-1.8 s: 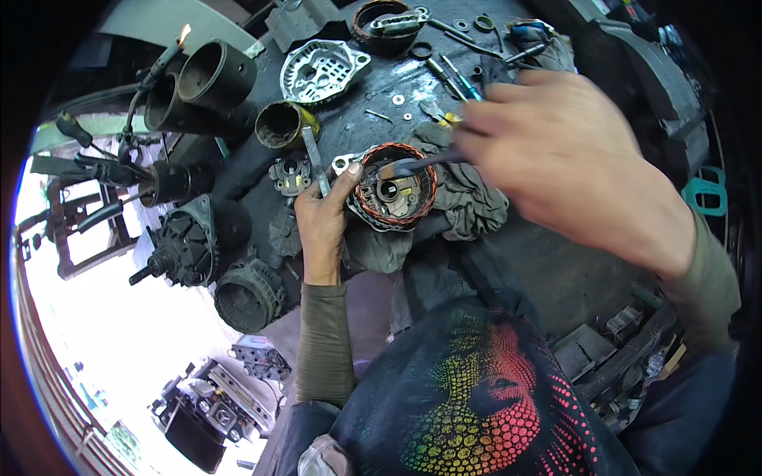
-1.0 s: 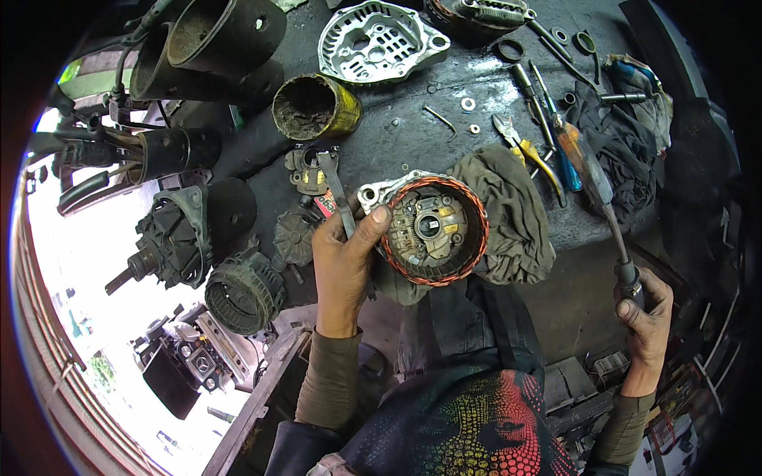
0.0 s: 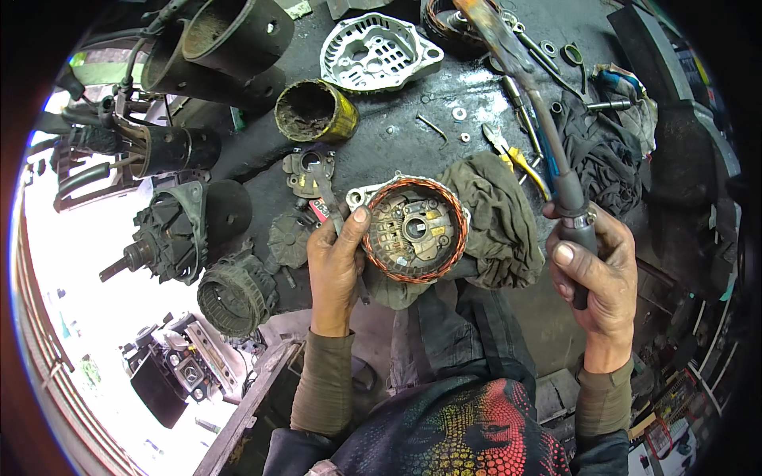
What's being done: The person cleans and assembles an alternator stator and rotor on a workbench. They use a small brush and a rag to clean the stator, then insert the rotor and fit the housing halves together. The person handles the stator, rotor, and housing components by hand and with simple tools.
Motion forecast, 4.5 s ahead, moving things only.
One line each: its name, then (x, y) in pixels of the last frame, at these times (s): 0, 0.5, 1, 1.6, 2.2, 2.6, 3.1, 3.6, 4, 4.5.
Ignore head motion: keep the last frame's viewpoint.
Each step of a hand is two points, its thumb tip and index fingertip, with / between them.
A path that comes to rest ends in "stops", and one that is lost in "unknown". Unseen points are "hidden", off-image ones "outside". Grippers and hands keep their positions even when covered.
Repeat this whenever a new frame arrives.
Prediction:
copper-tipped soldering iron: (556, 152) (328, 27) (209, 66) (210, 84) stops
copper-wound stator in alternator housing: (413, 228) (380, 284) (380, 284) (399, 248) (519, 412) (514, 463) (500, 472) (500, 466) (491, 470) outside
flat silver solder strip: (332, 208) (327, 200) (339, 195) (355, 187) stops
left hand: (360, 209)/(369, 204) (349, 210)/(358, 207) (365, 236)/(336, 205) (382, 229)/(357, 192) (363, 368)/(354, 237) outside/(365, 278) outside/(351, 313) (407, 465)/(359, 310) (357, 469)/(347, 293) outside/(337, 292)
right hand: (552, 249)/(544, 209) (340, 136)/(354, 129) (207, 109)/(224, 116) (446, 193)/(470, 157) (552, 336)/(570, 237) (584, 400)/(598, 290) (583, 398)/(588, 294) (576, 401)/(583, 297) (575, 408)/(585, 295) (602, 428)/(603, 293)

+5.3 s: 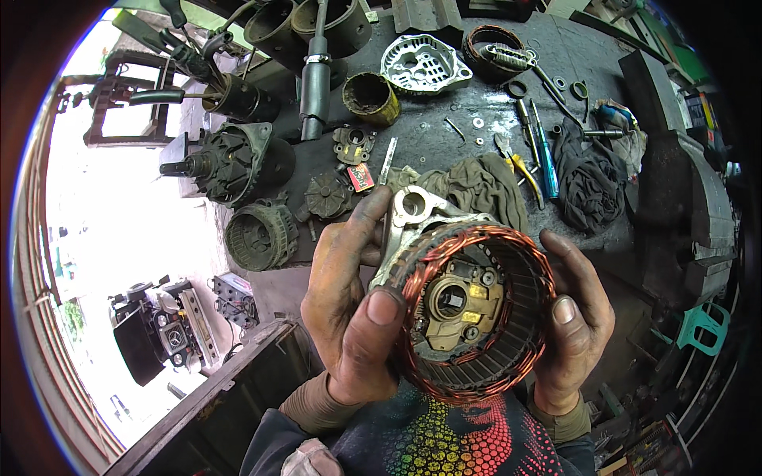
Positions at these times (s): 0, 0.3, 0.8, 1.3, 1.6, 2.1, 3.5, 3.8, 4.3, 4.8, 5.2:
copper-wound stator in alternator housing: (467, 307) (468, 299) (465, 293) (434, 256) (423, 226) (409, 218) (397, 182) (414, 192) (426, 199) stops
dark grey rag: (591, 180) (591, 180) (591, 180) (591, 180) (591, 180) (669, 131) (603, 164) stops
left hand: (376, 296)/(373, 199) (393, 278)/(377, 195) (396, 266)/(377, 193) (423, 243)/(400, 189) (407, 221)/(407, 167) (397, 200)/(397, 167) (386, 184)/(379, 161) (413, 199)/(382, 164) (685, 272)/(693, 228) (703, 223)/(694, 181) (642, 191)/(608, 165)
right hand: (561, 298)/(553, 233) (555, 288)/(542, 230) (546, 283)/(530, 230) (485, 256)/(493, 225) (550, 219)/(565, 197) (698, 133)/(705, 135) (517, 283)/(524, 263) (533, 342)/(534, 340) (575, 325)/(574, 323) (603, 332)/(601, 330) (642, 304)/(641, 303)

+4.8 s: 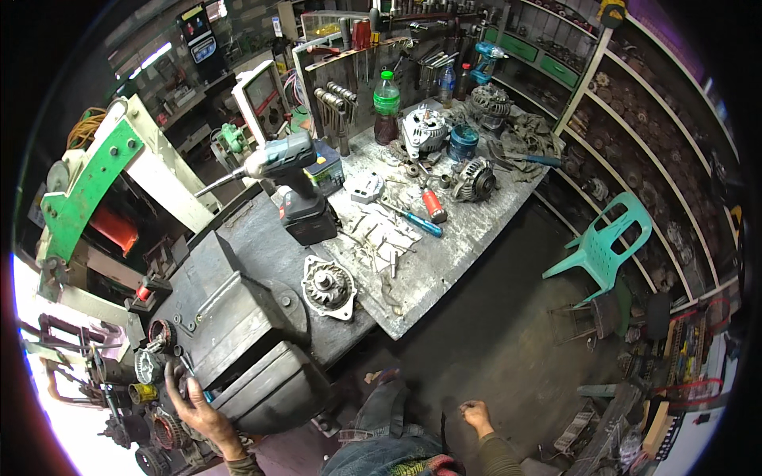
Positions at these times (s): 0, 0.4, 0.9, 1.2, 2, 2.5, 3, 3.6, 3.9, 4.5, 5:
thin metal rod tool: hidden hidden hidden hidden (332, 450) outside (176, 426) (177, 445) (179, 426) (185, 430) (187, 435)
left hand: (186, 381)/(170, 365) (173, 393)/(158, 396) (226, 456)/(212, 473) outside outside/(324, 472) outside (188, 454)/(169, 457) (199, 443)/(168, 422) (192, 441)/(167, 418) (196, 449)/(166, 424) (199, 449)/(168, 427)
right hand: (462, 407)/(460, 407) (484, 349)/(482, 349) (497, 181)/(497, 178) (495, 177)/(497, 173) (354, 460)/(354, 447) outside (178, 431)/(177, 427) (175, 446)/(176, 441) (177, 428)/(178, 424) (183, 432)/(181, 427) (184, 436)/(180, 429)

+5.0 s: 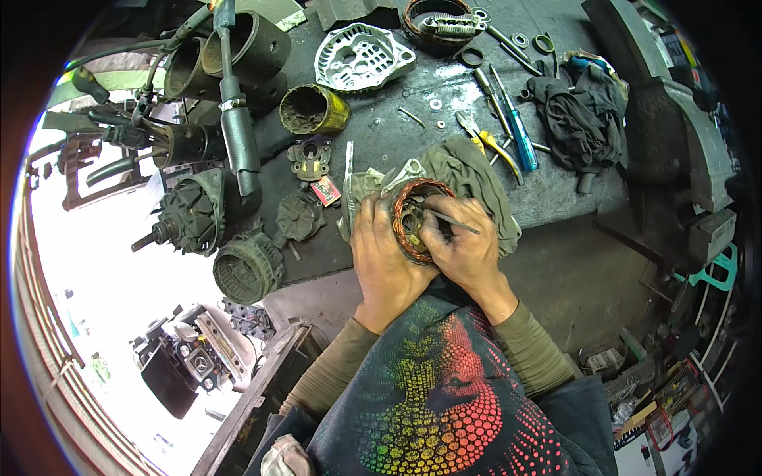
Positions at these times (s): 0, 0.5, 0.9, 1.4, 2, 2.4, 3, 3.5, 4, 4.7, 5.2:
thin metal rod tool: (448, 219) (449, 226) (447, 231) (451, 230) (449, 231) (442, 236) (452, 235) (451, 234) (456, 231) (443, 231) (571, 222)
left hand: (437, 247)/(386, 196) (435, 242)/(386, 199) (430, 235)/(384, 198) (429, 232)/(386, 197) (430, 236)/(384, 197) (425, 235)/(381, 194) (431, 239)/(376, 187) (430, 240)/(377, 186) (430, 241)/(379, 188) (429, 241)/(376, 189) (428, 259)/(368, 191)
right hand: (428, 220)/(430, 205) (428, 223)/(430, 209) (426, 226)/(428, 211) (426, 225)/(429, 211) (427, 225)/(429, 211) (418, 230)/(422, 209) (422, 226)/(427, 204) (422, 225)/(426, 204) (424, 225)/(428, 207) (424, 227)/(429, 206) (563, 212)/(554, 207)

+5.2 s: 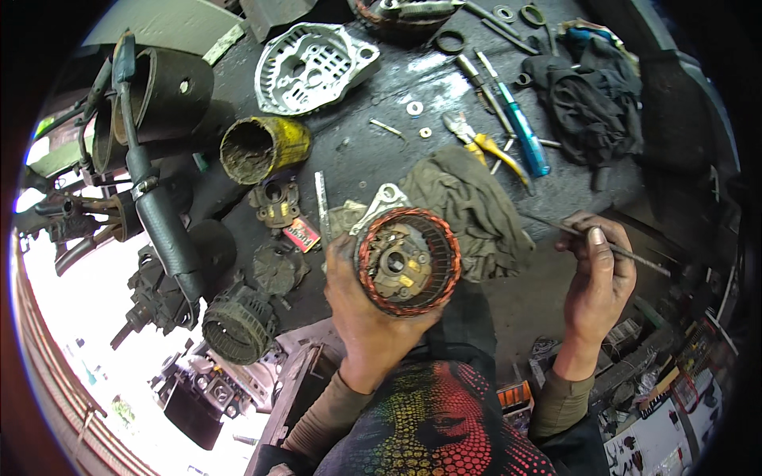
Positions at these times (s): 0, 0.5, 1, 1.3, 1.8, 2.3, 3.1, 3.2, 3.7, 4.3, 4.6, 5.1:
copper-wound stator in alternator housing: (407, 259) (366, 270) (371, 289) (361, 290) (361, 290) (361, 290) (361, 290) (361, 290) (361, 290) (430, 249) (408, 250) (407, 256)
dark grey rag: (588, 105) (588, 105) (645, 155) (613, 247) (577, 289) (534, 299) (447, 344) (436, 341) (406, 330) (436, 258) (409, 254) (409, 261)
thin metal rod tool: (598, 243) (650, 236) (725, 183) (704, 234) (658, 275) (572, 290) hidden hidden hidden hidden hidden hidden
left hand: (432, 297)/(348, 235) (403, 311)/(321, 256) (389, 321)/(314, 289) (586, 230)/(567, 191) (545, 246)/(569, 237) (523, 282)/(519, 257) (406, 325)/(423, 299) (402, 312)/(418, 293) (358, 338)/(358, 290) (431, 291)/(385, 215) (425, 292)/(371, 224) (430, 292)/(368, 230)
right hand: (588, 230)/(576, 225) (613, 205)/(606, 196) (687, 170)/(683, 169) (679, 249)/(666, 243) (683, 276)/(652, 263) (578, 314)/(604, 278) (461, 340)/(448, 317) (443, 361)/(426, 334) (428, 335)/(412, 309) (455, 269)/(462, 268) (427, 276)/(431, 258) (425, 285)/(428, 261)

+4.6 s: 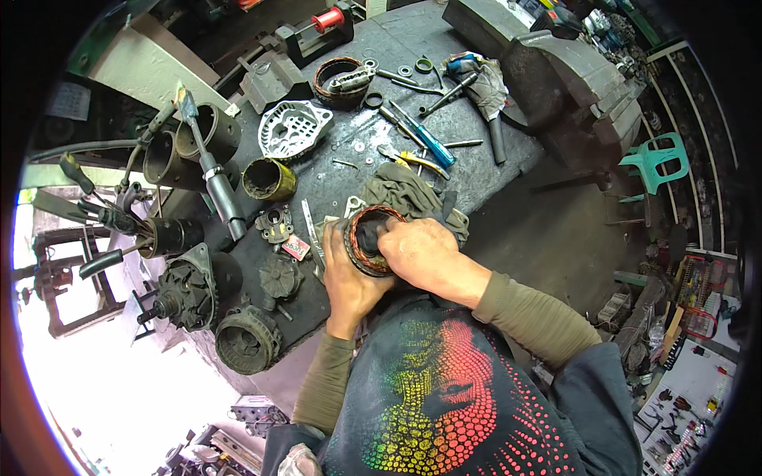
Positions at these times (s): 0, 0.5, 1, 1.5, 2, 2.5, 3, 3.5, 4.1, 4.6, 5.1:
copper-wound stator in alternator housing: (374, 239) (374, 244) (375, 246) (374, 255) (379, 247) (376, 250) stops
dark grey rag: (374, 236) (374, 240) (423, 233) (421, 235) (413, 234) (412, 236) (417, 234) (420, 233) (421, 233) (424, 240) (425, 240)
left hand: (394, 269)/(344, 221) (398, 269)/(343, 226) (390, 267)/(341, 232) (394, 289)/(342, 237) (353, 245)/(344, 214) (354, 246)/(343, 219) (350, 248)/(345, 224) stops
right hand: (390, 249)/(391, 239) (390, 256)/(389, 242) (394, 267)/(396, 260) (393, 265)/(393, 248) (412, 265)/(409, 248) (406, 263)/(385, 235) (393, 256)/(384, 238) (391, 256)/(387, 242) (391, 253)/(393, 248) (390, 269)/(387, 252) (387, 266)/(388, 250)

